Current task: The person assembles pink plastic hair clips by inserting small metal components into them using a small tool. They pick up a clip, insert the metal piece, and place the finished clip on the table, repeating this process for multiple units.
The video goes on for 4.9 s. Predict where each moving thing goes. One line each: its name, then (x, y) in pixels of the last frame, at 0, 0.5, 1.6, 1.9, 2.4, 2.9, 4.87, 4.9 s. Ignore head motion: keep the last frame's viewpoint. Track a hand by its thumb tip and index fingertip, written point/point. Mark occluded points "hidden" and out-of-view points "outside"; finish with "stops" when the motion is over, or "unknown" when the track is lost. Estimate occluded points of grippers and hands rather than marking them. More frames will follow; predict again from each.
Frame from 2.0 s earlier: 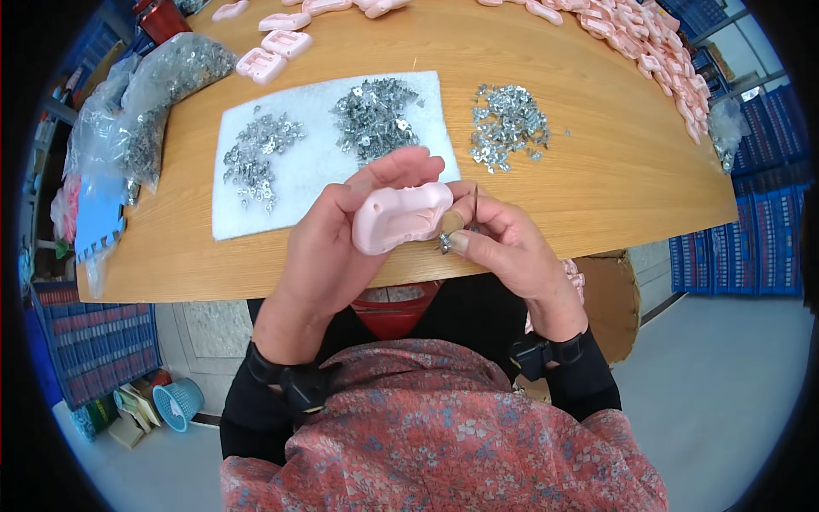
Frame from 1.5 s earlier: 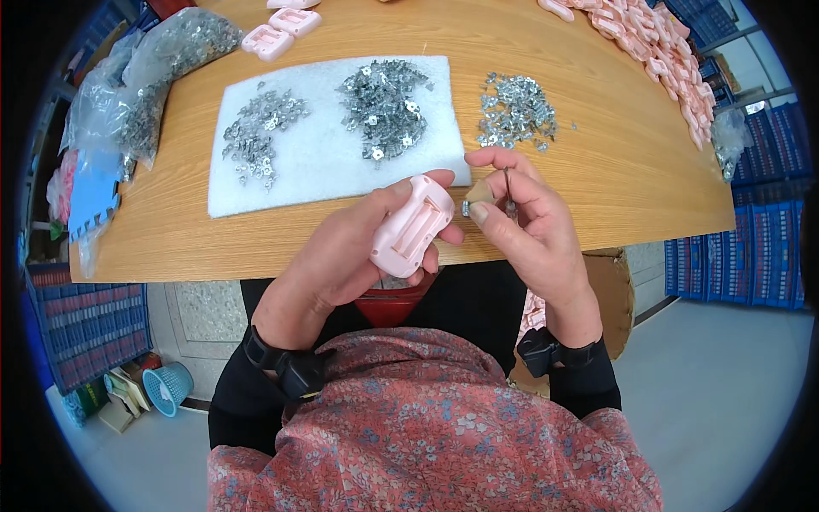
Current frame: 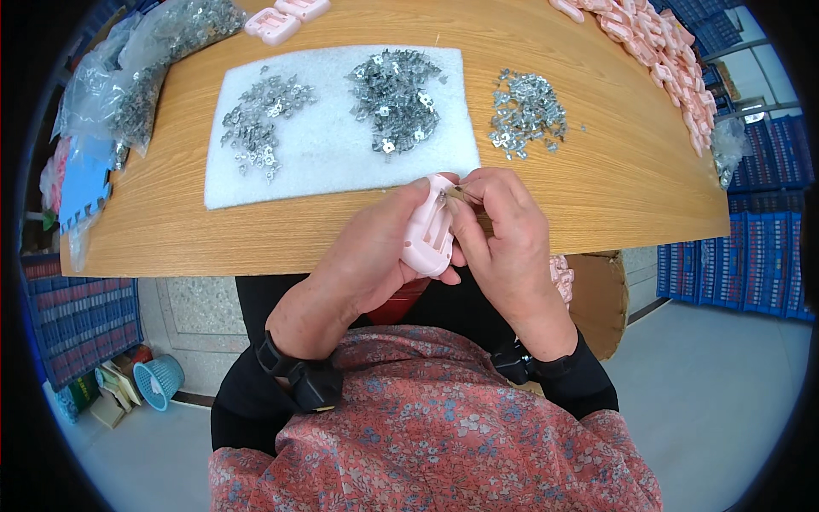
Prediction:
pink plastic shell: (430, 227) (437, 230) (421, 218) (406, 211) (404, 215) (440, 204) (386, 168) (385, 168)
thin metal pick tool: (466, 197) (501, 207) (533, 194) (490, 222) (484, 234) (472, 220) (459, 119) (460, 120)
left hand: (419, 182)/(460, 190) (426, 181)/(460, 181) (434, 190)/(456, 181) (414, 168)/(451, 179) (409, 173)/(451, 183) (444, 191)/(451, 163) (411, 159)/(412, 125) (411, 160)/(412, 126)
right hand: (459, 203)/(469, 190) (466, 203)/(462, 193) (488, 196)/(479, 182) (458, 219)/(458, 193) (451, 229)/(449, 203) (434, 266)/(456, 199) (467, 127)/(465, 115) (465, 126)/(463, 114)

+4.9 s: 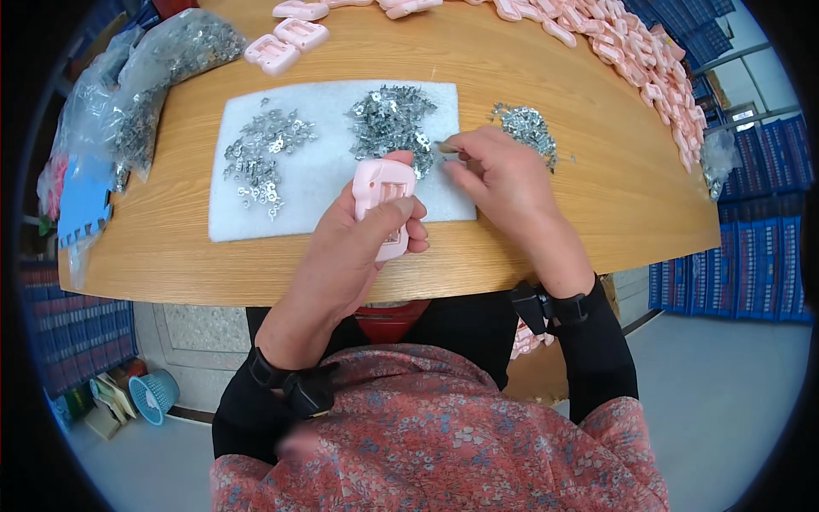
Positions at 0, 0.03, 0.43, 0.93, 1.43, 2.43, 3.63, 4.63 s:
pink plastic shell: (384, 207) (383, 207) (397, 181) (418, 190) (423, 192) (405, 234) (408, 236) (422, 227)
thin metal pick tool: (453, 155) (453, 156) hidden hidden hidden (456, 211) (441, 205) (480, 181)
small metal contact tab: (434, 152) (434, 152) (433, 184) (445, 205) (465, 210) (422, 208) (417, 202) hidden
left hand: (408, 201)/(408, 163) (408, 202)/(408, 164) (423, 199)/(417, 156) (422, 207)/(423, 144) (433, 205)/(427, 153) (376, 187)/(435, 188) (388, 189)/(438, 199) (395, 191)/(418, 184)
right hand: (461, 163)/(459, 151) (459, 163)/(456, 150) (446, 183)/(446, 183) (451, 196)/(455, 191) (467, 209)/(474, 207) (440, 216)/(451, 208) (431, 213)/(438, 203) (442, 191)/(452, 194)

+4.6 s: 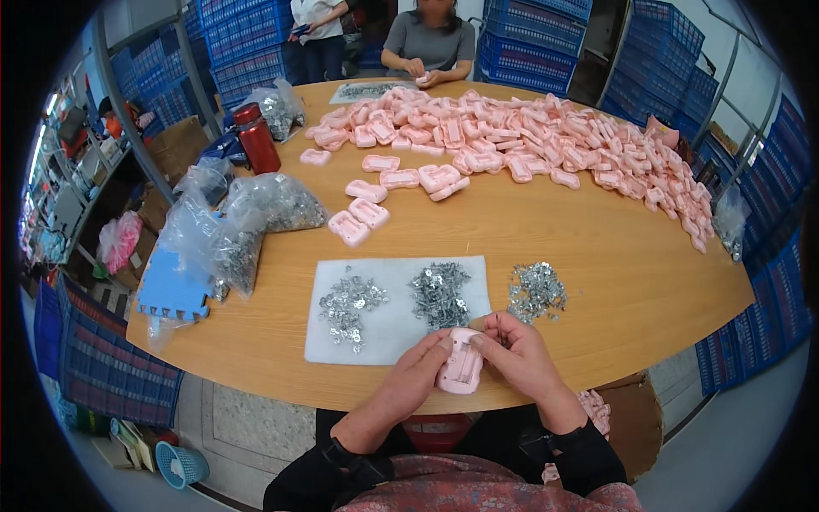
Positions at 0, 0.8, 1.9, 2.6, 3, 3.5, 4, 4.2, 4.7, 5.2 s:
pink plastic shell: (462, 361) (463, 375) (426, 387) (373, 384) (380, 368) (400, 374) (404, 373) (416, 383) (427, 393) (402, 389)
thin metal pick tool: (499, 328) (493, 342) (518, 328) (389, 290) (426, 328) (404, 347) (449, 351) (461, 332) (457, 351) (464, 358)
small metal contact tab: hidden hidden hidden (383, 294) (396, 338) (395, 348) (404, 354) (417, 367) hidden hidden
left hand: (443, 338)/(460, 332) (449, 358)/(461, 337) (420, 363)/(440, 349) (356, 360)/(387, 351) (353, 342)/(391, 331) (379, 345)/(412, 337) (382, 344)/(419, 339) (395, 355)/(417, 343) (423, 375)/(425, 358) (401, 359)/(436, 368)
right hand: (474, 337)/(481, 338) (470, 355)/(471, 350) (502, 332)/(487, 340) (395, 297)/(405, 294) (403, 339)/(415, 337) (414, 353)/(421, 348) (428, 356)/(427, 336) (431, 354)/(429, 345) (433, 366)/(431, 360) (435, 375)/(431, 358)

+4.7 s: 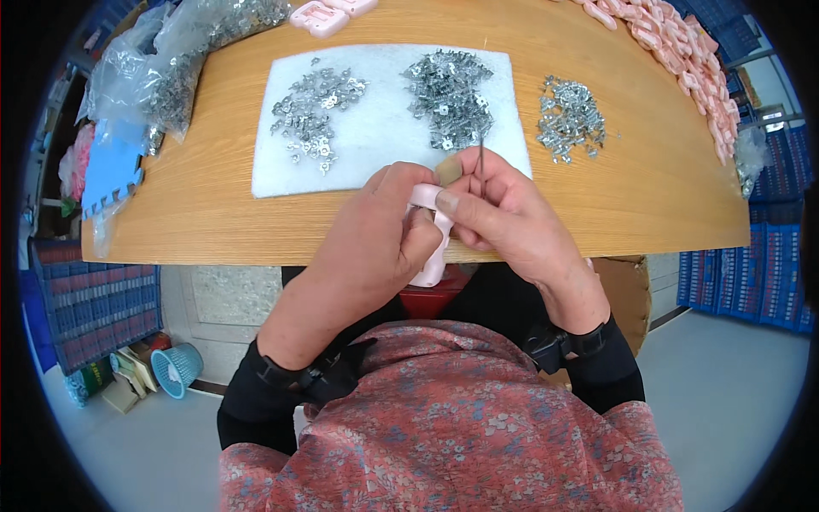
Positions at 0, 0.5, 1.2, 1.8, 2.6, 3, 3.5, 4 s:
pink plastic shell: (431, 236) (393, 231) (420, 248) (503, 236) (616, 243) (603, 273) hidden hidden
thin metal pick tool: (481, 169) (490, 182) (500, 181) (582, 202) (669, 254) (662, 246) (655, 236) (648, 228)
left hand: (425, 207)/(427, 181) (392, 179)/(446, 195) (420, 199)/(473, 217) (459, 209)/(504, 221) (535, 233)/(540, 230) (559, 252)/(550, 249) (518, 57)/(504, 44) outside
right hand: (444, 191)/(438, 183) (447, 206)/(438, 179) (468, 216)/(456, 198) (543, 219)/(532, 214) (648, 254)/(635, 242) (632, 281)/(619, 268) (658, 291)/(657, 287) (642, 209)/(639, 204)

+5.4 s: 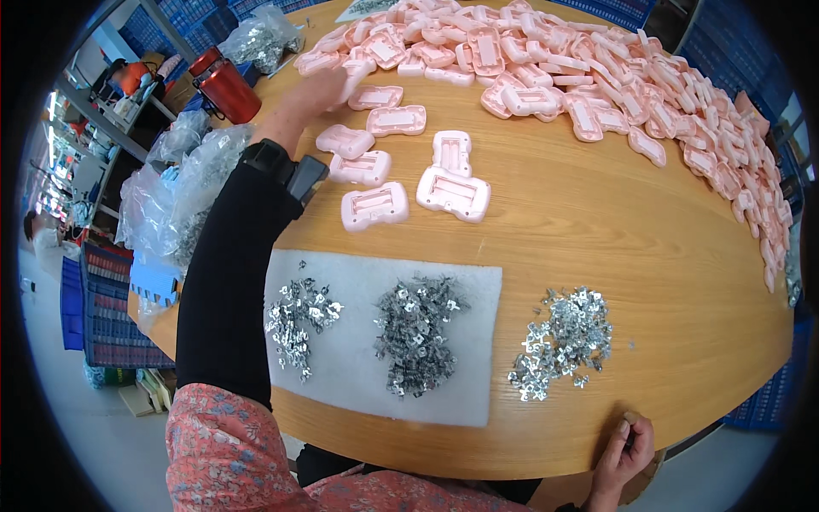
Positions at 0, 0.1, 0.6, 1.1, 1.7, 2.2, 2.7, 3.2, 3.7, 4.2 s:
pink plastic shell: (351, 79) (369, 88) (443, 237) outside (369, 468) (387, 466) (422, 463) (476, 434) (484, 429) (484, 460)
thin metal pick tool: (630, 439) (629, 440) (636, 432) (545, 481) (534, 375) (584, 380) (591, 384) (578, 393) (564, 390) (574, 413)
small metal contact plate: hidden hidden hidden hidden hidden hidden hidden (538, 391) (535, 385) (526, 417)
left hand: (344, 84)/(342, 85) (366, 93)/(365, 97) (436, 221)/(426, 198) (478, 487)/(493, 457) (392, 435)/(435, 426) (419, 443)/(450, 420) (461, 437)/(482, 403) (519, 412)/(532, 360) (523, 405)/(532, 355) (517, 435)/(532, 387)
right hand: (628, 424)/(625, 423) (627, 424)/(625, 422) (635, 416)/(636, 407) (501, 488)/(503, 461) (525, 377)/(532, 363) (555, 376)/(552, 384) (571, 373)/(575, 370) (548, 394)/(545, 394) (546, 389)/(549, 388) (538, 421)/(535, 423)

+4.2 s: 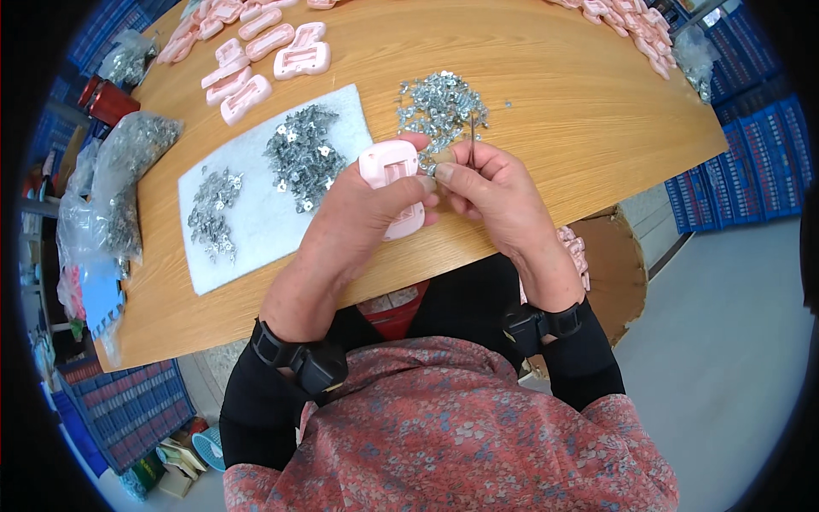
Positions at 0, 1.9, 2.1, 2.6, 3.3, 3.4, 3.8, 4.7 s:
pink plastic shell: (393, 187) (350, 220) (350, 222) (351, 236) (362, 244) (364, 244) (393, 244) (321, 236)
thin metal pick tool: (471, 143) (431, 189) (434, 180) (424, 190) (380, 236) (381, 241) (435, 171) (409, 229)
small metal contact plate: (430, 169) (386, 201) (392, 205) (374, 209) (357, 220) (358, 220) hidden hidden
left hand: (427, 181)/(424, 148) (378, 214)/(377, 172) (378, 208)/(379, 172) (307, 178)/(383, 181) (320, 193)/(382, 193) (322, 192)/(384, 193) (347, 191)/(385, 195) (319, 200)/(363, 193)
right hand: (442, 166)/(444, 175) (396, 205)/(408, 200) (399, 210)/(407, 210) (387, 209)/(390, 201) (384, 239)/(369, 215) (382, 234)/(369, 212) (390, 202)/(388, 195) (381, 232)/(370, 209)

